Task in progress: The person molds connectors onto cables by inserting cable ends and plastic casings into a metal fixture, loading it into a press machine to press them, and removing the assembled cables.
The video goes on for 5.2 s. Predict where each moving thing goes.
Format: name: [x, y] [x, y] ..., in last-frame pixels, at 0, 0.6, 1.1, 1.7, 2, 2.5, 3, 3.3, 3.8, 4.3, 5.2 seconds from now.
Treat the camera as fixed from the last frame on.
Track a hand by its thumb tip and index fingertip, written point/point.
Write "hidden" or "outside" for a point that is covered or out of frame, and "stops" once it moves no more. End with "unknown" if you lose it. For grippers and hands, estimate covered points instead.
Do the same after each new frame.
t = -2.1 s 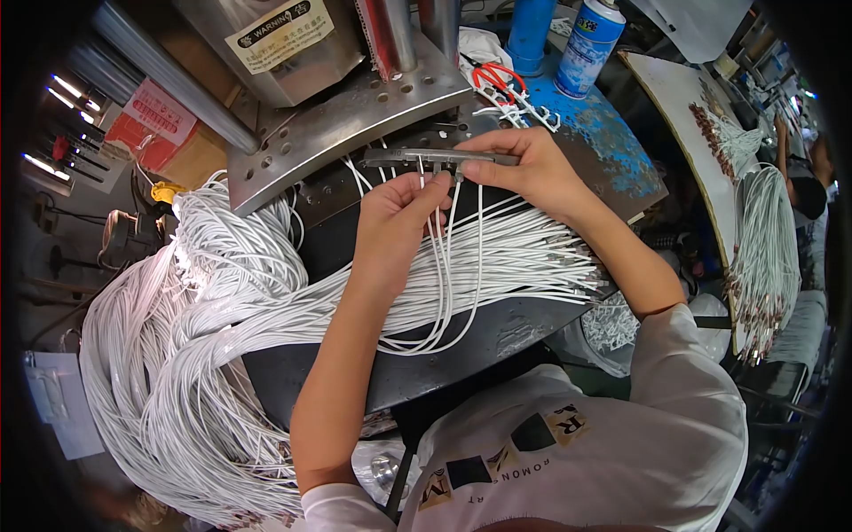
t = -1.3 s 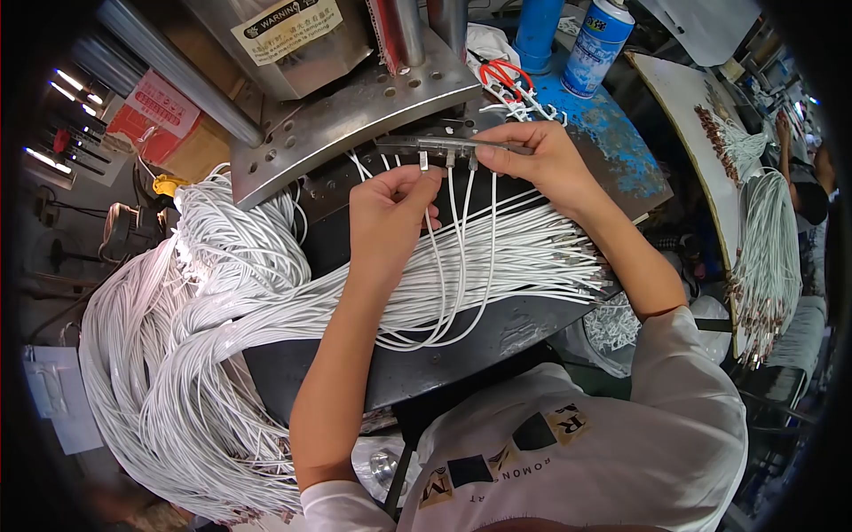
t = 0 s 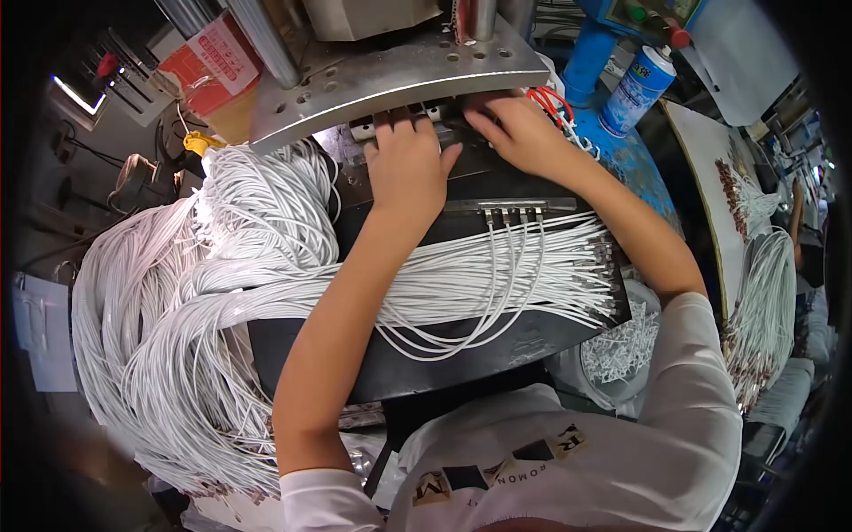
metal fixture bar: [510, 205] [510, 205] [510, 205] [503, 205] [477, 165] hidden hidden hidden [397, 113] [397, 113] hidden
set of four white cables: [513, 273] [513, 273] [513, 273] [508, 275] [493, 208] [431, 212] [431, 214] [428, 207] [433, 200] stops
set of four white cables: [423, 199] [419, 219] [340, 199] hidden hidden hidden hidden hidden hidden hidden hidden
white plastic runner frame: hidden hidden [440, 131] [451, 169] stops
left hand: [444, 146]/[423, 130] [428, 118]/[415, 130] [324, 240]/[332, 256] [461, 250]/[456, 226] [529, 256]/[515, 246] [437, 133]/[426, 144] [412, 136]/[392, 115] [402, 129]/[387, 104] [440, 255]/[434, 206] [364, 399]/[372, 346] [362, 405]/[358, 349]
right hand: [473, 122]/[470, 108] [438, 88]/[435, 69] [472, 110]/[472, 102] [549, 206]/[558, 196] [525, 165]/[539, 158] [437, 80]/[438, 72] [419, 150]/[421, 133] [414, 137]/[409, 111] [433, 129]/[438, 129] [573, 339]/[541, 309] [569, 358]/[543, 308]

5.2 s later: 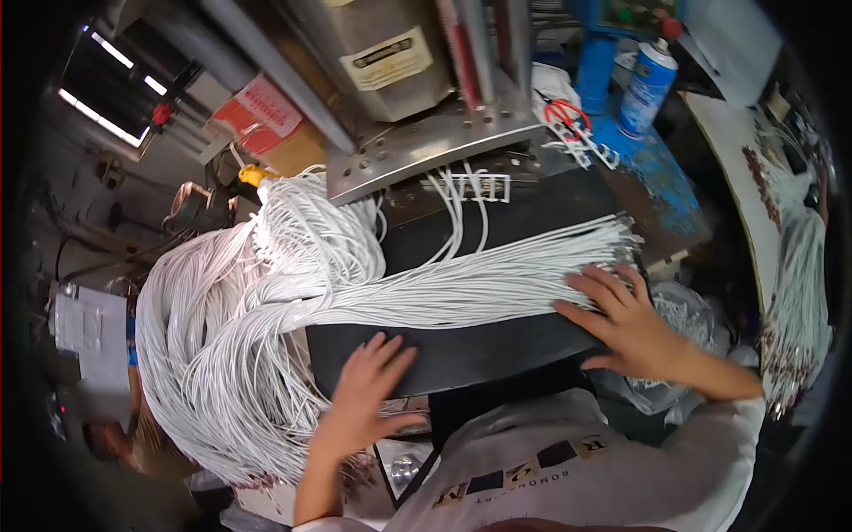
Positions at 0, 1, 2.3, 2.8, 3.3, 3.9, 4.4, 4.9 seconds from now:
large tied bundle of white cables: [313, 233] [313, 233] [310, 243] [301, 236] [138, 265] [65, 387] [217, 287] [291, 236]
white cable bundle with metal plugs: [393, 299] [393, 299] [393, 299] [393, 299] [393, 299] [271, 355] [297, 318] [311, 318]
left hand: [402, 396]/[400, 346] [340, 269]/[328, 258] [326, 297]/[312, 281] [308, 294]/[294, 284] [67, 301]/[84, 306] unknown
right hand: [589, 354]/[559, 307] [302, 353]/[308, 315] [638, 369]/[661, 355] [329, 390]/[289, 348] [314, 266]/[295, 217] [305, 315]/[283, 323] [313, 336]/[313, 331] [325, 350]/[314, 346]

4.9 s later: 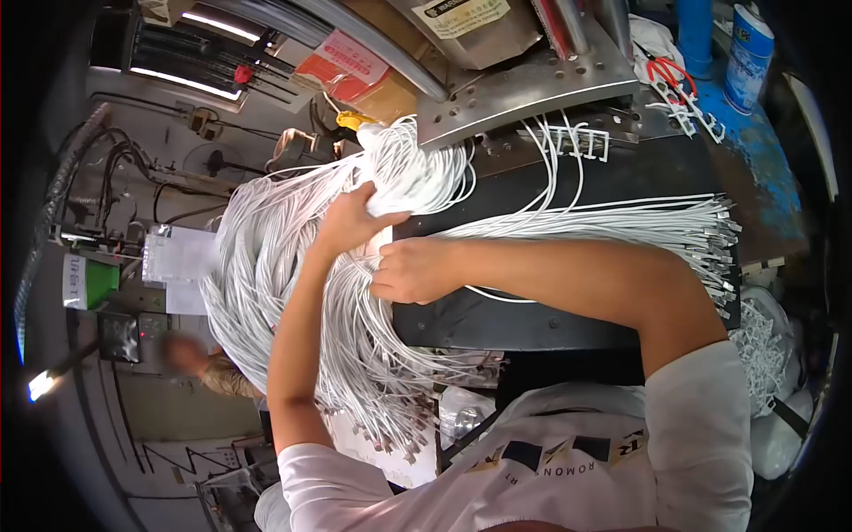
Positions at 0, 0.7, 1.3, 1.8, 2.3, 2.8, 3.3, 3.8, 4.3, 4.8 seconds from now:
metal fixture bar: hidden hidden hidden [595, 119] [595, 119] [595, 119] [595, 119] [595, 119] [627, 158] [603, 161]
set of four white cables: hidden hidden hidden hidden hidden hidden hidden hidden [660, 281] [558, 290]
white plastic runner frame: [576, 141] [576, 141] [576, 141] [576, 141] [576, 141] [575, 140] [603, 157] [671, 115] [694, 122] [694, 122]
large tied bundle of white cables: [379, 180] [178, 356] [275, 244] [287, 236] stops
white cable bundle with metal plugs: [386, 259] [404, 263] [404, 263] [404, 263] [475, 241] [460, 232] stops
left hand: [396, 220]/[368, 195] [65, 346]/[83, 348] [224, 193]/[198, 199] [283, 196]/[263, 187] [415, 229]/[407, 225] [589, 221]/[595, 198] [594, 221]/[587, 207] [599, 209]/[596, 199] [633, 292]/[633, 294] [630, 218]/[636, 228]
right hand: [403, 292]/[393, 287] [405, 200]/[404, 202] [415, 186]/[407, 166] [411, 187]/[413, 163] [627, 228]/[638, 199] [602, 145]/[606, 128] [615, 149]/[622, 143] [676, 144]/[680, 126] [653, 177]/[662, 153] [635, 192]/[634, 182]

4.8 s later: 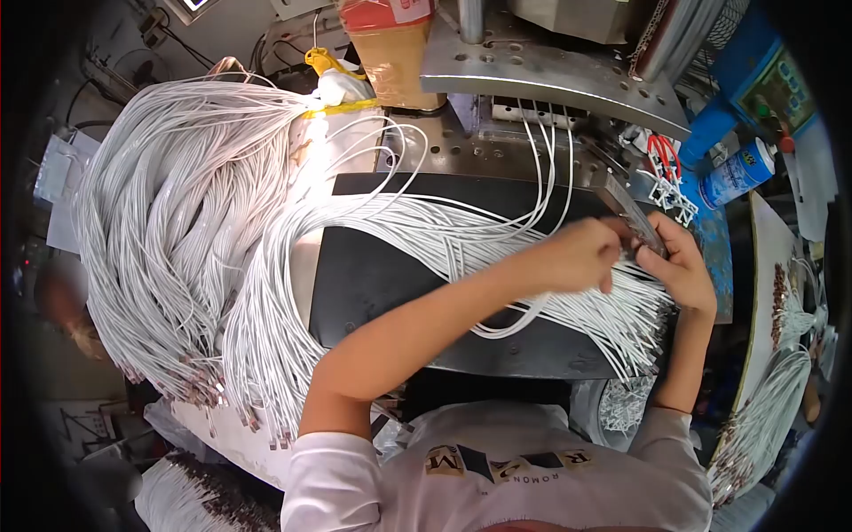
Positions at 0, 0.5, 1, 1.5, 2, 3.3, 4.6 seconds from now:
metal fixture bar: [634, 215] [609, 181] [600, 173] [598, 178] [609, 181] [613, 185] [594, 235]
set of four white cables: [551, 173] [551, 173] [551, 173] [551, 173] [551, 173] [551, 173] [539, 192]
set of four white cables: [526, 317] [557, 294] [561, 285] [565, 284] [569, 284] [579, 273] [602, 303]
left hand: [619, 267]/[618, 276] [614, 238]/[612, 248] [623, 231]/[613, 236] [624, 224]/[619, 234] [618, 212]/[609, 226] [602, 192]/[604, 203] [557, 148]/[551, 166]
right hand: [636, 248]/[635, 238] [623, 228]/[614, 206] [628, 203]/[611, 189] [636, 198]/[615, 191] [623, 212]/[617, 187] [632, 210]/[628, 192] [562, 93]/[552, 79]

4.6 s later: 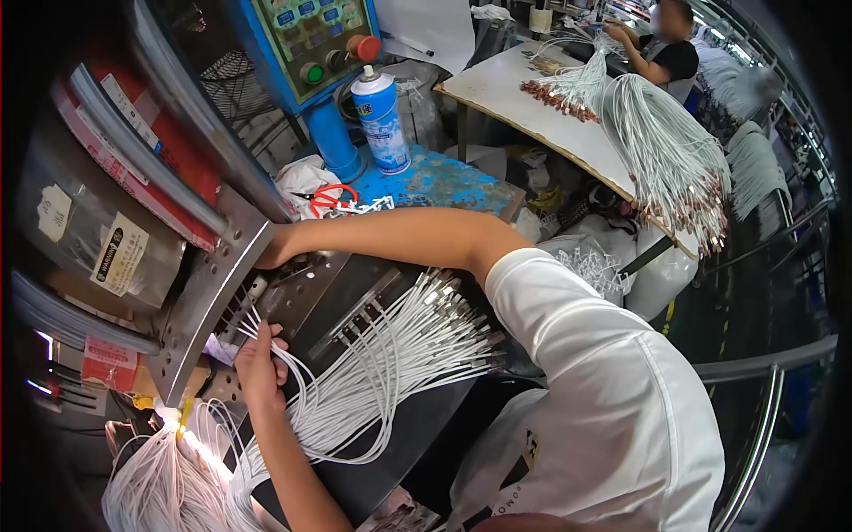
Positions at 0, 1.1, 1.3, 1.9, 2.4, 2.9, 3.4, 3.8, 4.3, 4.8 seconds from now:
metal fixture bar: hidden [291, 273] [263, 307] [269, 315] [275, 322] stops
metal fixture bar: [362, 303] [362, 303] [362, 303] [354, 311] [346, 318] [366, 306] [337, 325] [285, 317] hidden hidden
set of four white cables: [382, 366] [382, 366] [382, 366] [382, 366] [382, 366] [382, 366] [347, 352] [322, 340] [306, 352] [301, 348]
white plastic runner frame: hidden [290, 332] [290, 332] [288, 339] [335, 236] stops
left hand: [262, 322]/[276, 331] [261, 386]/[250, 374] [272, 360]/[258, 336] [262, 363]/[255, 349] [327, 366]/[317, 350] [324, 367]/[322, 356] [376, 367]/[362, 350] [359, 361]/[350, 362] [264, 312]/[264, 326] [253, 322]/[238, 322]
right hand: [243, 263]/[230, 262] [302, 306]/[296, 290] [315, 314]/[291, 308] [307, 334]/[307, 325] [381, 298]/[375, 286] [502, 214]/[482, 192] [381, 299]/[376, 284] [318, 285]/[313, 275] [247, 255]/[237, 245] [254, 315]/[248, 302]

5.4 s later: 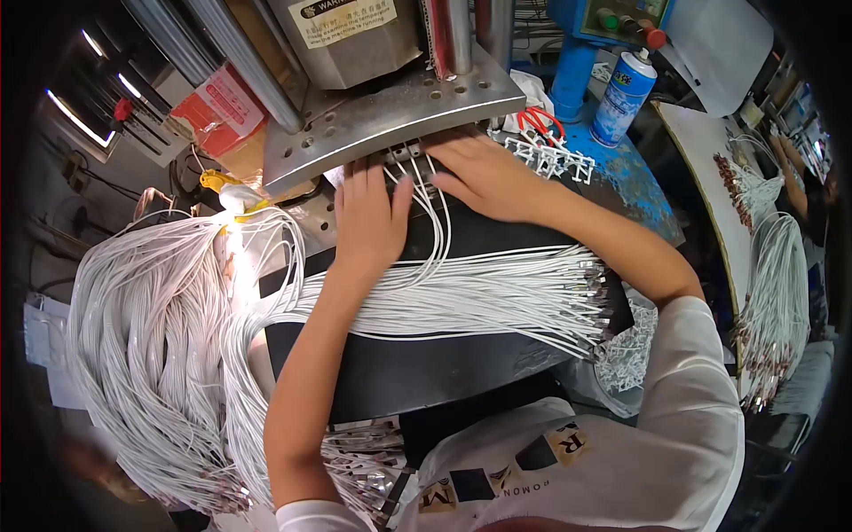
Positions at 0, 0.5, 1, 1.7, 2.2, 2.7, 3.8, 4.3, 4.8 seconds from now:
metal fixture bar: [436, 186] [436, 186] [436, 186] [436, 186] [436, 186] [436, 186] [468, 194] [480, 197] [490, 187]
set of four white cables: hidden hidden hidden hidden hidden hidden [497, 256] [575, 326] [455, 322]
white plastic runner frame: [535, 154] [535, 154] [535, 154] [535, 154] [535, 154] [534, 167] [581, 167] stops
left hand: [407, 192]/[391, 162] [394, 423]/[380, 367] [368, 416]/[371, 365] [272, 401]/[244, 379] [232, 380]/[223, 353] [474, 276]/[494, 238] [477, 268]/[473, 264] [543, 339]/[558, 332] [496, 234]/[508, 244]
right hand: [440, 183]/[432, 155] [626, 352]/[621, 301] [587, 337]/[550, 306] [532, 387]/[528, 298] [541, 326]/[541, 256] [557, 178]/[560, 157] [501, 207]/[504, 183] [518, 209]/[518, 185] [521, 213]/[519, 203]

